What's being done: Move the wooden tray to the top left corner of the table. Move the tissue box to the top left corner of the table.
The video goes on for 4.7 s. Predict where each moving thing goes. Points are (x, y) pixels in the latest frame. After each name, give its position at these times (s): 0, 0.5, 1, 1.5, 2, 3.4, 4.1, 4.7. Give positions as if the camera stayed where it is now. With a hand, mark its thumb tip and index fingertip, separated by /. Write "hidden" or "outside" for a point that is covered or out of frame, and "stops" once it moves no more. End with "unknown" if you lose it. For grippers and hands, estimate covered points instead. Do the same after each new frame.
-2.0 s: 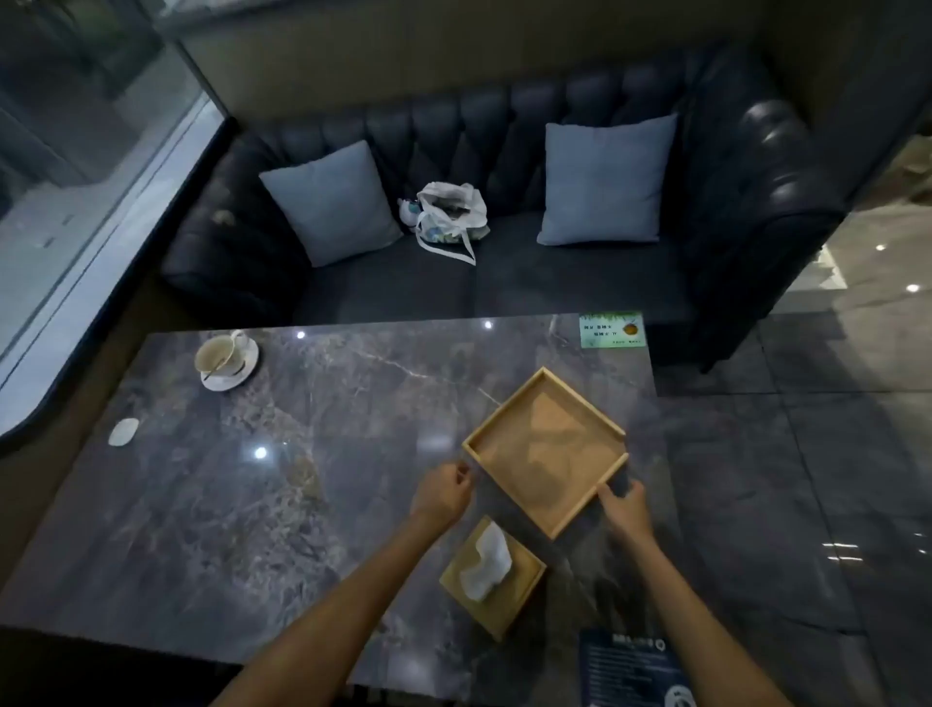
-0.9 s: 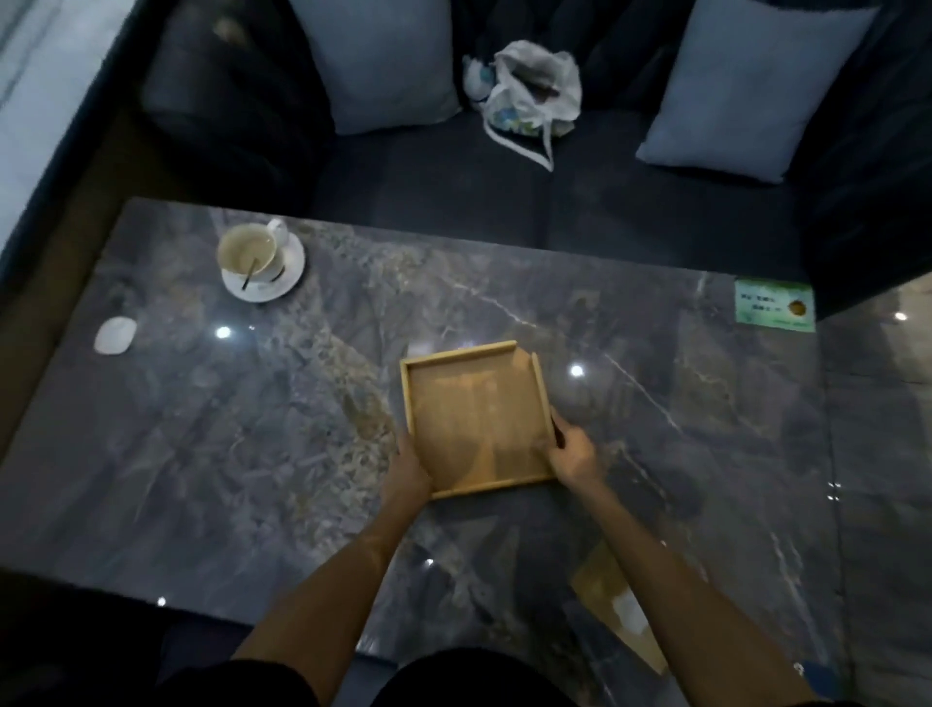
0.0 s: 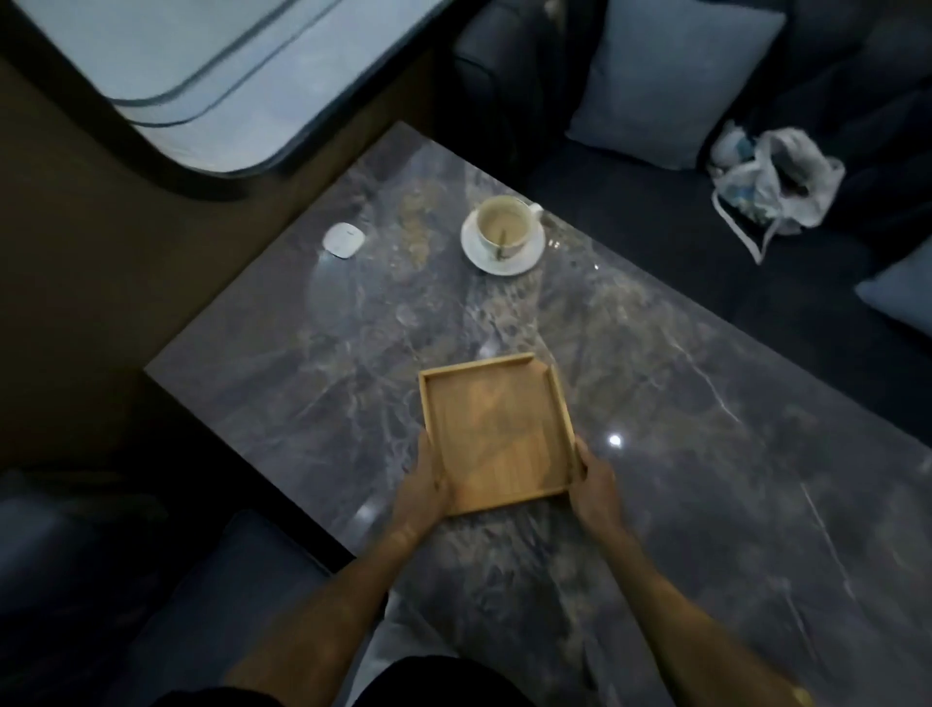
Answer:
square wooden tray: (497, 433) (322, 369) (285, 310) (290, 304) (287, 298) stops
left hand: (456, 466)/(424, 426) (288, 424)/(248, 398) (262, 356)/(213, 342) (272, 347)/(223, 336) (207, 305)/(202, 304) (262, 372)/(255, 335) (549, 486)/(535, 485) outside/(733, 700)
right hand: (577, 472)/(572, 441) (392, 357)/(377, 344) (349, 272)/(346, 265) (349, 267)/(351, 266) (319, 289)/(343, 300) (310, 361)/(308, 330) (662, 535)/(658, 531) outside

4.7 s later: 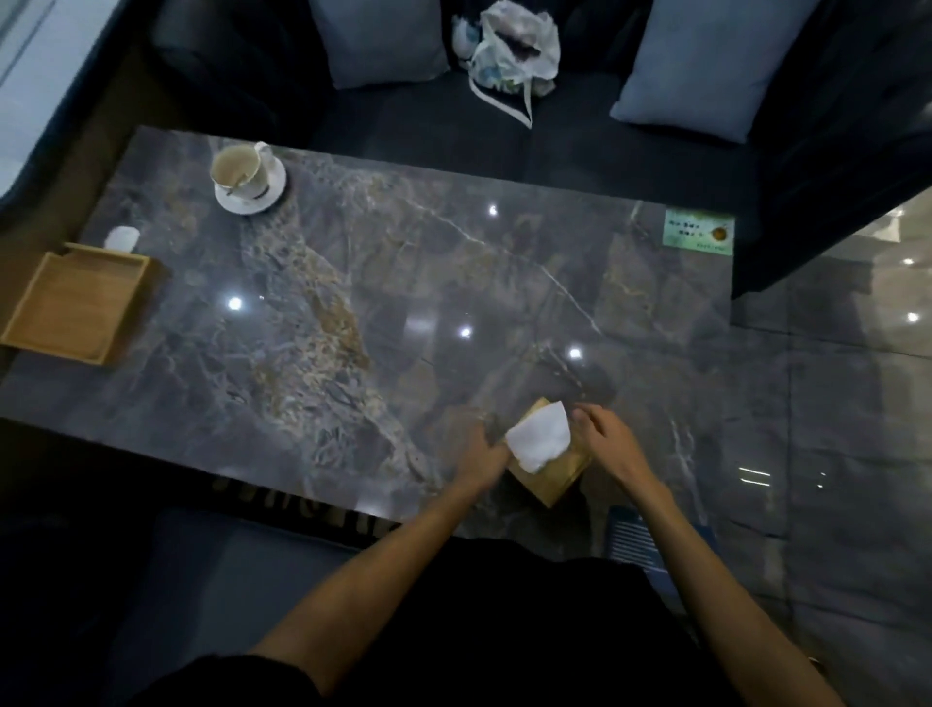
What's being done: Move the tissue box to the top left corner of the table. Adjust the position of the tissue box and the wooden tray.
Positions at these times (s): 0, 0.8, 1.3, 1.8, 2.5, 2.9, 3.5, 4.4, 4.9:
square wooden tray: (77, 303) (77, 303) (77, 303) (77, 303) (77, 303) (77, 303) (77, 303) (77, 303) (117, 300)
wooden tissue box: (546, 450) (470, 430) (269, 392) (138, 385) (15, 409) outside outside outside outside
left hand: (511, 433)/(496, 432) (456, 457)/(439, 423) (276, 399)/(272, 385) (165, 385)/(167, 385) (22, 420)/(26, 425) (1, 425)/(4, 430) outside outside outside
right hand: (576, 413)/(572, 411) (494, 434)/(504, 417) (303, 419)/(315, 386) (175, 385)/(196, 362) (46, 402)/(64, 403) (37, 392)/(50, 386) outside outside/(3, 343) (109, 317)/(151, 305)

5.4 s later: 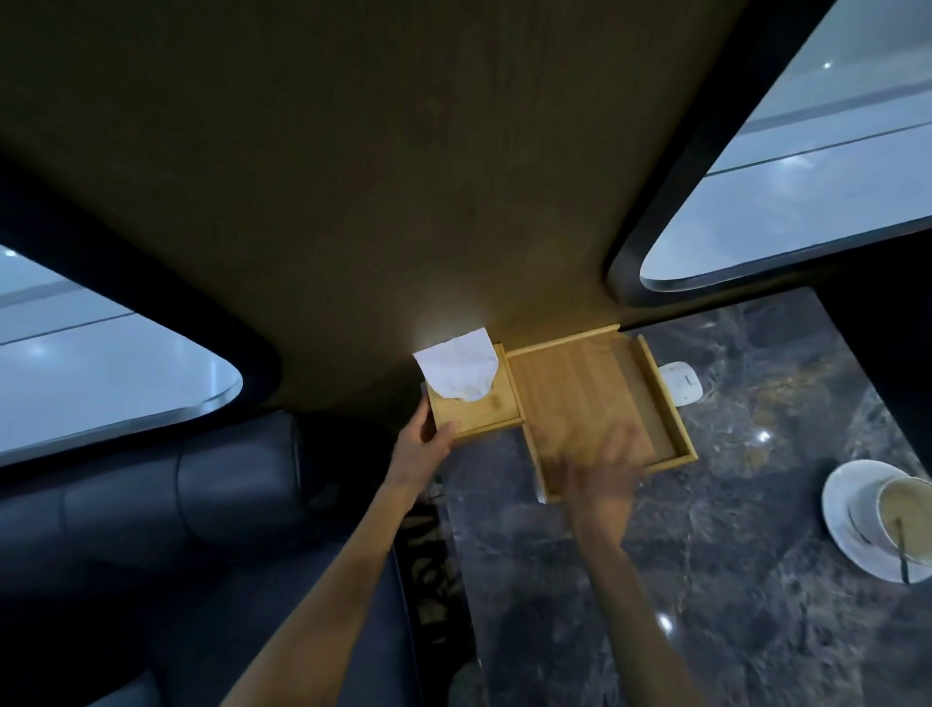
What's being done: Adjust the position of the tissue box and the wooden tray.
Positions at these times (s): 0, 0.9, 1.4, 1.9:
left hand: (460, 422)/(431, 389) (469, 438)/(442, 395) (447, 454)/(452, 422) (471, 476)/(465, 427)
right hand: (568, 460)/(616, 427) (496, 444)/(493, 401) (575, 510)/(585, 479) (584, 484)/(602, 456)

